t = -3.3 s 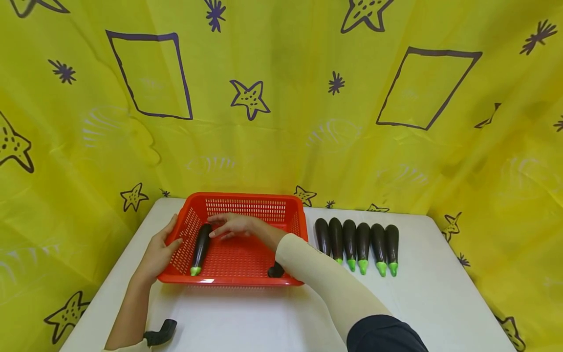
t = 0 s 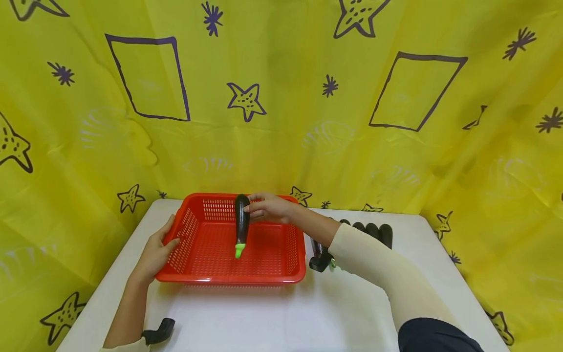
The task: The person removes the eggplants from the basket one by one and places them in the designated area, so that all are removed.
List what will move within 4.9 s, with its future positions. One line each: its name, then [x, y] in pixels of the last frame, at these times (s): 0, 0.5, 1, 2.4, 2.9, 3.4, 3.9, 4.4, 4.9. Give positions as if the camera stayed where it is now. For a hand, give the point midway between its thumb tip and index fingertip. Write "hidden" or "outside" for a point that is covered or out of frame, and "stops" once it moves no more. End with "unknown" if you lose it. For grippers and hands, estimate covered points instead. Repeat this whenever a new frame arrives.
dark purple eggplant with green stem: [242, 224] [257, 221] [272, 222] [325, 227] [347, 235] [366, 237] [381, 237] [397, 239] [402, 247]
right hand: [248, 207] [264, 206] [278, 205] [333, 209] [354, 219] [374, 221] [390, 222] [407, 227] [410, 230]

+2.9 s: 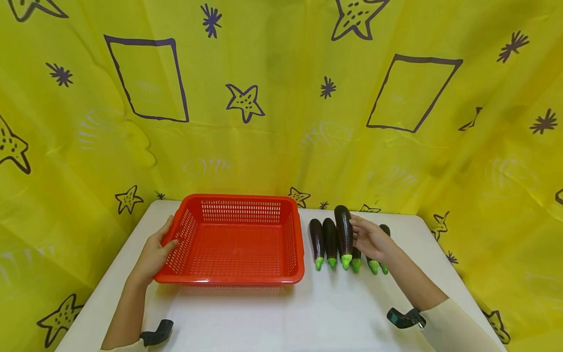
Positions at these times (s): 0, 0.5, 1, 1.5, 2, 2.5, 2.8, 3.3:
dark purple eggplant with green stem: [345, 236] [364, 237] [379, 237] [394, 239] [399, 247] stops
right hand: [352, 219] [372, 221] [387, 222] [405, 227] [408, 230] stops

